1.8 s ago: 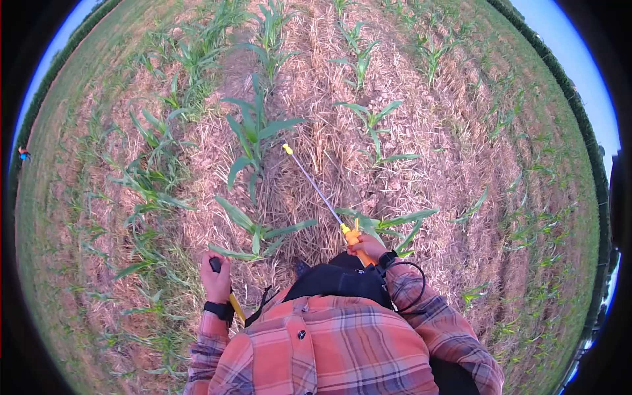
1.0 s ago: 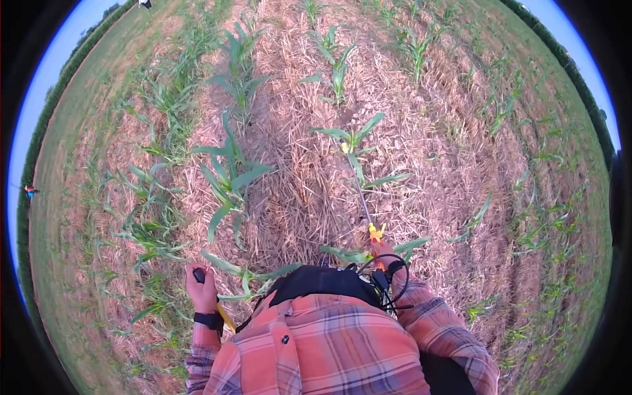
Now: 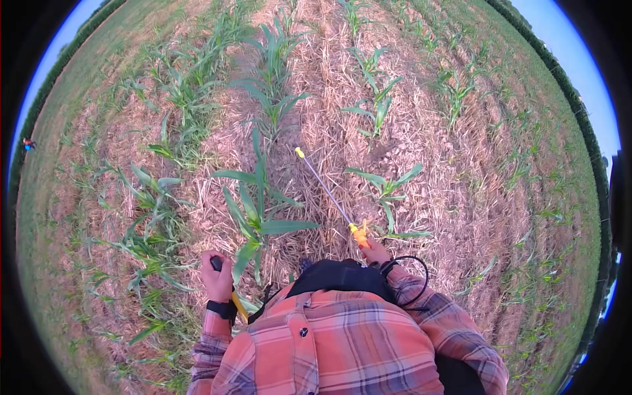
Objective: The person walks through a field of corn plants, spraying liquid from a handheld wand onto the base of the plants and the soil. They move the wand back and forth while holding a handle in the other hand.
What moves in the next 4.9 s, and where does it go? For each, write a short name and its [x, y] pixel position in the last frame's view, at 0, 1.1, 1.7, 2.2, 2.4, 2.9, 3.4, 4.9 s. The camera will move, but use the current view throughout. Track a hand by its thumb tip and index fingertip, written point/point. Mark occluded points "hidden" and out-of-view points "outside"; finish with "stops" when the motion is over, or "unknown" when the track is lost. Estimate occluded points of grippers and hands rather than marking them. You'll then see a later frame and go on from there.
spray wand with yellow nozzle: [336, 203] [401, 135] [382, 112] [324, 92] [328, 78] [377, 77] [373, 69] [381, 35]
yellow pump lever with black grip: [232, 293] [288, 164] [265, 114] [255, 101] [265, 81] [296, 51] [281, 37] [305, 7]
left hand: [228, 260]/[222, 259] [285, 134]/[281, 131] [265, 95]/[261, 93] [257, 84]/[252, 83] [264, 66]/[260, 65] [296, 40]/[292, 39] [282, 28]/[278, 27] [305, 5]/[303, 3]
right hand: [361, 247]/[361, 249] [407, 169]/[408, 173] [389, 136]/[391, 146] [351, 113]/[354, 118] [350, 96]/[354, 102] [386, 99]/[385, 105] [379, 90]/[379, 93] [380, 44]/[378, 46]

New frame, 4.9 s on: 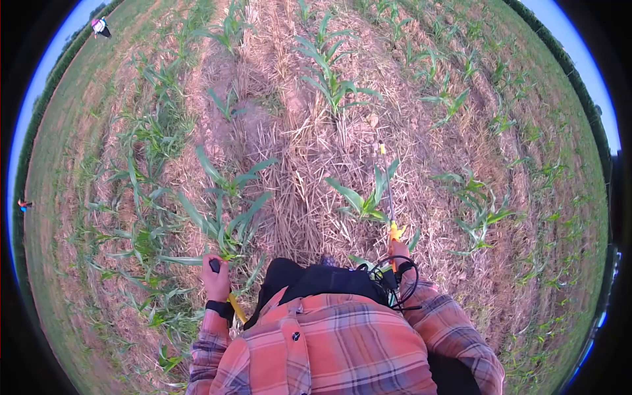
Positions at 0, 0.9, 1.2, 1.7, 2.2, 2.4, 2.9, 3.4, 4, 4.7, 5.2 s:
spray wand with yellow nozzle: [391, 205] [287, 143] [265, 139] [329, 90] [357, 77] [334, 65] [261, 55] [270, 38] [318, 22] [283, 13] [254, 7]
yellow pump lever with black grip: [230, 295] [194, 215] [160, 198] [209, 136] [214, 111] [209, 102] [193, 82] [203, 50] [224, 20] [216, 16] [211, 15]
left hand: [224, 263]/[219, 263] [194, 184]/[190, 183] [159, 171]/[155, 170] [209, 114]/[207, 112] [214, 93]/[211, 92] [211, 85]/[209, 84] [196, 70]/[194, 70] [206, 42]/[204, 42] [227, 14]/[224, 13] [218, 10]/[216, 11] [212, 11]/[210, 12]
right hand: [389, 241]/[387, 247] [313, 175]/[319, 182] [297, 162]/[305, 165] [340, 116]/[343, 124] [360, 99]/[358, 106] [340, 85]/[339, 92] [278, 62]/[284, 67] [283, 45]/[289, 50] [321, 29]/[323, 36] [292, 22]/[297, 23] [268, 6]/[272, 10]

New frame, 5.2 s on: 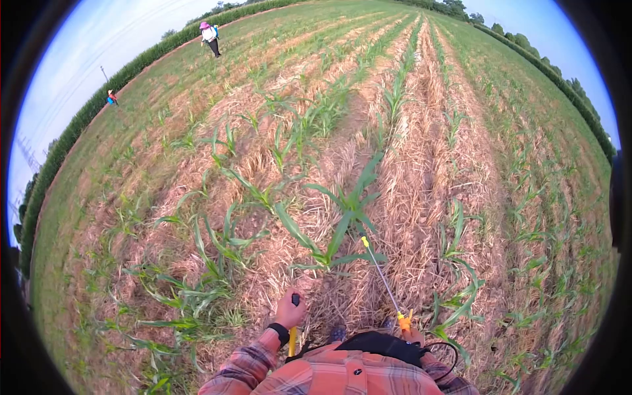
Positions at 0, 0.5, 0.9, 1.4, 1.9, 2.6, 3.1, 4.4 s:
spray wand with yellow nozzle: [388, 289] [447, 268] [472, 279] [444, 217] [415, 198] [481, 198] [480, 185] [452, 126]
yellow pump lever with black grip: [293, 331] [346, 296] [364, 270] [347, 224] [357, 197] [414, 159] [415, 139] [411, 98]
left hand: [304, 301]/[299, 298] [355, 265]/[351, 261] [373, 239]/[371, 236] [352, 203]/[349, 200] [363, 180]/[359, 177] [415, 147]/[414, 144] [416, 131]/[415, 128] [411, 94]/[410, 92]
right hand: [403, 330]/[405, 334] [447, 306]/[445, 313] [460, 312]/[457, 317] [448, 252]/[447, 259] [433, 226]/[435, 232] [478, 219]/[476, 226] [479, 202]/[477, 209] [456, 138]/[456, 140]

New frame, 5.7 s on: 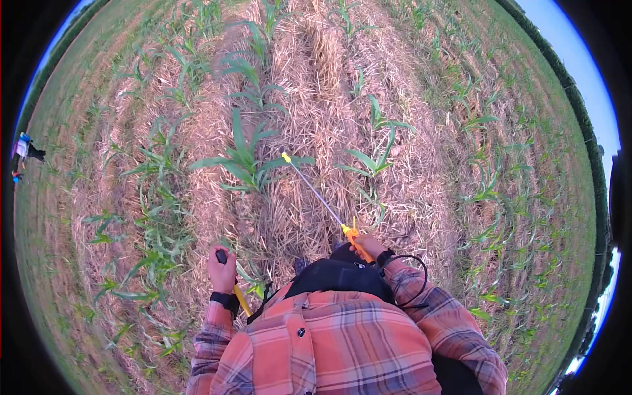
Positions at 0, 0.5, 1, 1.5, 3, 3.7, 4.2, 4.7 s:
spray wand with yellow nozzle: [330, 209] [347, 159] [400, 137] [389, 120] [356, 55] [340, 27] [298, 12] [328, 9]
yellow pump lever with black grip: [236, 288] [249, 227] [276, 160] [256, 122] [276, 47] [258, 26] [242, 22] [256, 5]
left hand: [233, 254]/[227, 252] [244, 190]/[239, 189] [274, 129]/[268, 126] [257, 101]/[252, 98] [274, 37]/[271, 35] [257, 20]/[255, 18] [241, 17]/[238, 15] [256, 1]/[253, 0]
right hand: [353, 236]/[350, 242] [369, 179]/[365, 195] [407, 154]/[401, 162] [399, 133]/[392, 148] [373, 69]/[371, 80] [358, 37]/[350, 42] [318, 15]/[314, 23] [333, 16]/[333, 19]

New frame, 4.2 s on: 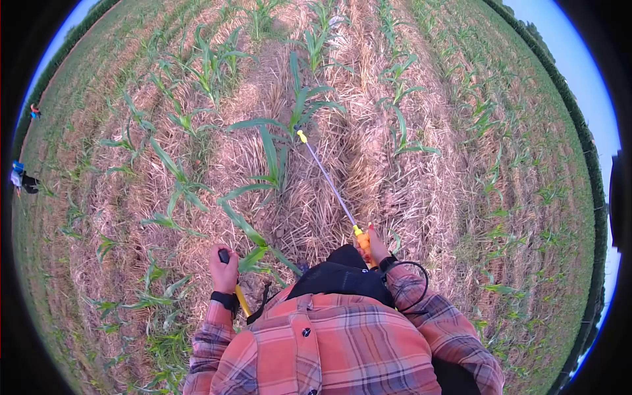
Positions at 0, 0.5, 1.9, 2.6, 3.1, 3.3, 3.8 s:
spray wand with yellow nozzle: [340, 199] [389, 172] [340, 90] [407, 89] [417, 84] [402, 72] [360, 37]
yellow pump lever with black grip: [237, 288] [261, 228] [276, 88] [321, 50] [325, 44] [324, 34] [313, 3]
left hand: [234, 253]/[229, 251] [263, 194]/[257, 191] [281, 74]/[277, 71] [324, 40]/[322, 37] [328, 37]/[326, 34] [327, 28]/[325, 26] [312, 1]/outside
right hand: [372, 226]/[359, 247] [393, 203]/[391, 207] [359, 115]/[360, 120] [407, 107]/[405, 108] [417, 98]/[413, 101] [405, 84]/[402, 89] [374, 48]/[376, 51]

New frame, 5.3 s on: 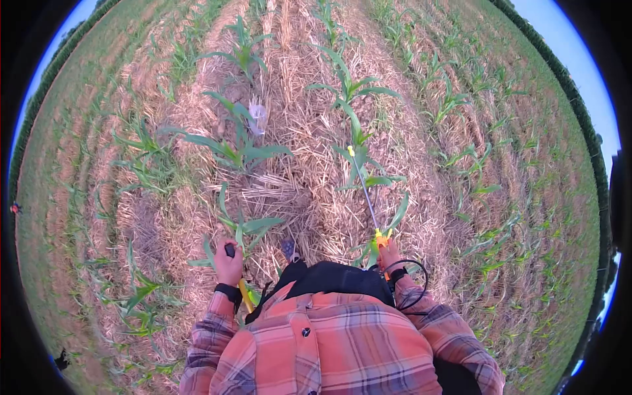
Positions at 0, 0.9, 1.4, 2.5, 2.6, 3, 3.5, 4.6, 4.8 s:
spray wand with yellow nozzle: [370, 207] [304, 139] [368, 111] [291, 58] [285, 55] [298, 44] [342, 37] [274, 18] [282, 17]
yellow pump lever with black grip: [241, 283] [225, 186] [257, 131] [222, 55] [212, 42] [233, 40] [246, 21] outside [233, 8]
left hand: [238, 247]/[234, 246] [222, 156]/[218, 153] [257, 107]/[253, 104] [226, 47]/[222, 45] [213, 37]/[209, 36] [235, 33]/[232, 31] [246, 16]/[245, 14] outside [233, 5]/[231, 4]
right hand: [380, 246]/[385, 238] [333, 165]/[336, 156] [379, 138]/[385, 135] [312, 69]/[316, 69] [306, 65]/[311, 63] [313, 55]/[317, 56] [346, 46]/[347, 48] [290, 21]/[292, 23] [296, 21]/[298, 23]

